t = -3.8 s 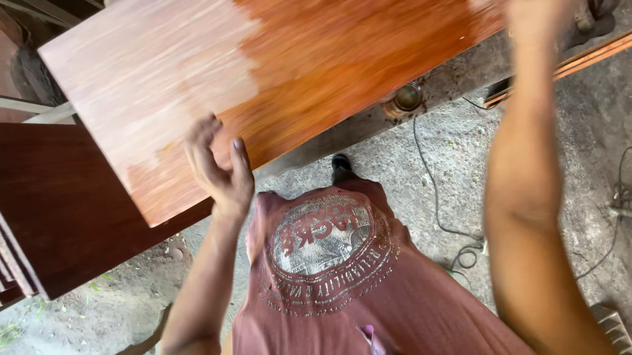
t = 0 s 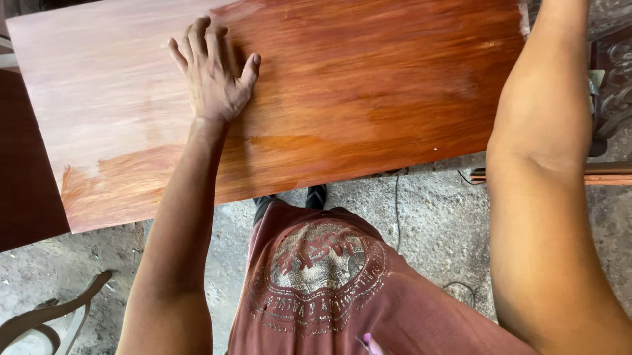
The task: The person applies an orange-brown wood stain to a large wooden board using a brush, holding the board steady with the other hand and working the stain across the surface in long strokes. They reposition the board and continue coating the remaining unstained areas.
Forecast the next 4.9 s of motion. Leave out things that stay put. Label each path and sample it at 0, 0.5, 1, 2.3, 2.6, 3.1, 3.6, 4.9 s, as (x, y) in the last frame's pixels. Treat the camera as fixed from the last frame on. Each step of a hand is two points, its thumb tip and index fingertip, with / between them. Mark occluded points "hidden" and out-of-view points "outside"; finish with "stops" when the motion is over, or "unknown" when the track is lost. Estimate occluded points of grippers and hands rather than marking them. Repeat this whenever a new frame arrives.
yellow-handled paintbrush: hidden hidden hidden (457, 147) (432, 139) outside (297, 85) (148, 185)
left hand: (258, 55)/(221, 28) (256, 59)/(222, 33) (255, 62)/(221, 36) (249, 61)/(211, 28) (251, 60)/(219, 32) (257, 57)/(220, 24) (254, 49)/(218, 21) (27, 246)/(21, 258)

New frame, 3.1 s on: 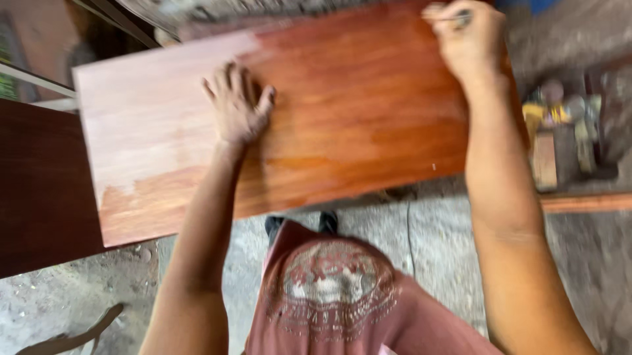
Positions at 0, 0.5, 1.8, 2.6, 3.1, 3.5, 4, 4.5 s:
yellow-handled paintbrush: (449, 17) (305, 110) (179, 194) (275, 207) (469, 245) (480, 208) (404, 193) (418, 209)
left hand: (272, 91)/(244, 66) (270, 84)/(242, 64) (72, 251)/(65, 262) (106, 247)/(95, 259) (190, 244)/(183, 238) (277, 233)/(263, 204) (273, 234)/(257, 205) (268, 233)/(256, 205)
right hand: (442, 29)/(441, 25) (301, 106)/(307, 111) (177, 193)/(179, 193) (266, 206)/(266, 207) (469, 232)/(476, 235) (476, 205)/(479, 201) (399, 183)/(405, 188) (422, 205)/(423, 205)

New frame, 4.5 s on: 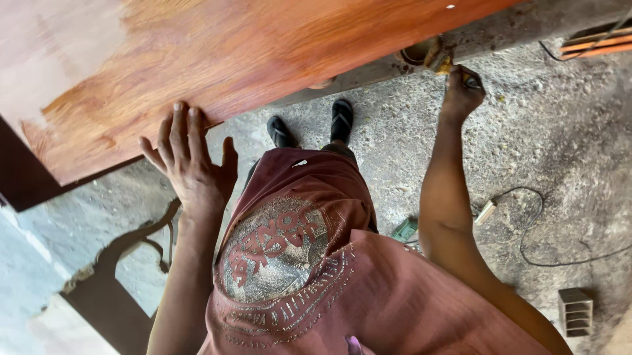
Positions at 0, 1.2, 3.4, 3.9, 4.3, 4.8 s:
yellow-handled paintbrush: (450, 67) (237, 147) hidden hidden hidden outside
left hand: (227, 140)/(194, 108) (50, 135)/(47, 146) (64, 150)/(55, 132) (69, 156)/(54, 133) (80, 165)/(66, 140) (46, 161)/(47, 148)
right hand: (456, 60)/(458, 60) (264, 168)/(264, 149) unknown

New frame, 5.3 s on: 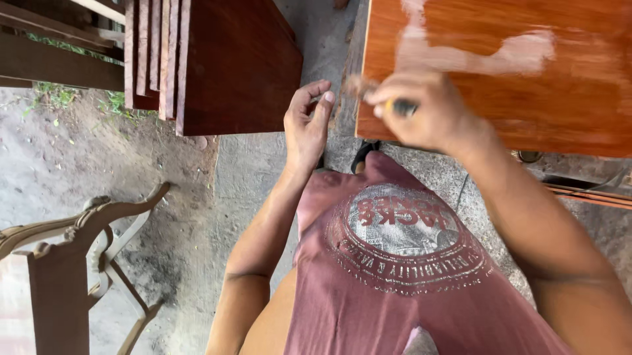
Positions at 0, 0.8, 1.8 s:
yellow-handled paintbrush: (383, 99) (562, 60) (512, 45)
left hand: (330, 95)/(329, 85) (354, 111)/(351, 97) (363, 112)/(357, 97)
right hand: (387, 90)/(385, 89) (527, 42)/(515, 50) (521, 54)/(519, 57)

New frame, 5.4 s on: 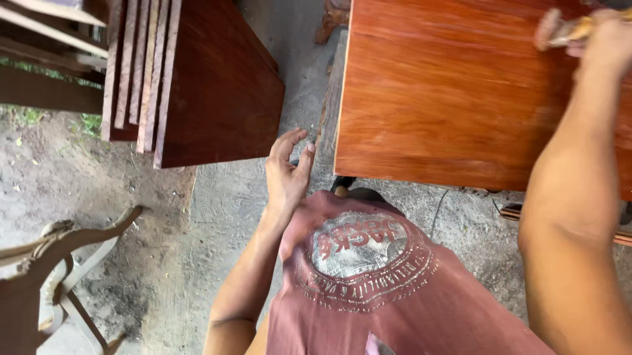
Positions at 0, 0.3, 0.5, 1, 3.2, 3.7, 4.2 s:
large wooden board: (504, 84) (504, 84) (504, 84) (469, 119) (578, 48) (557, 73) (510, 104)
yellow-handled paintbrush: (578, 30) (515, 80) (478, 110) (467, 181) hidden hidden hidden
left hand: (311, 146)/(305, 133) (322, 140)/(318, 127) (324, 141)/(319, 124) (397, 195)/(410, 159) outside (474, 17)/outside outside/(301, 8)

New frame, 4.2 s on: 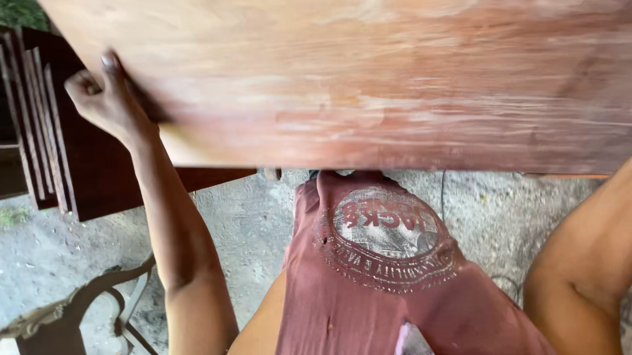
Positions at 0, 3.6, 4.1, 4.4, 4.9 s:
yellow-handled paintbrush: hidden (529, 116) (555, 139) outside (594, 108)
left hand: (104, 41)/(94, 68) (378, 41)/(355, 13) (365, 42)/(347, 12) (366, 42)/(347, 15) (350, 38)/(333, 16)
right hand: (614, 68)/(616, 71) (503, 110)/(514, 110) (547, 132)/(539, 138) (609, 133)/(618, 135) (570, 103)/(563, 106)

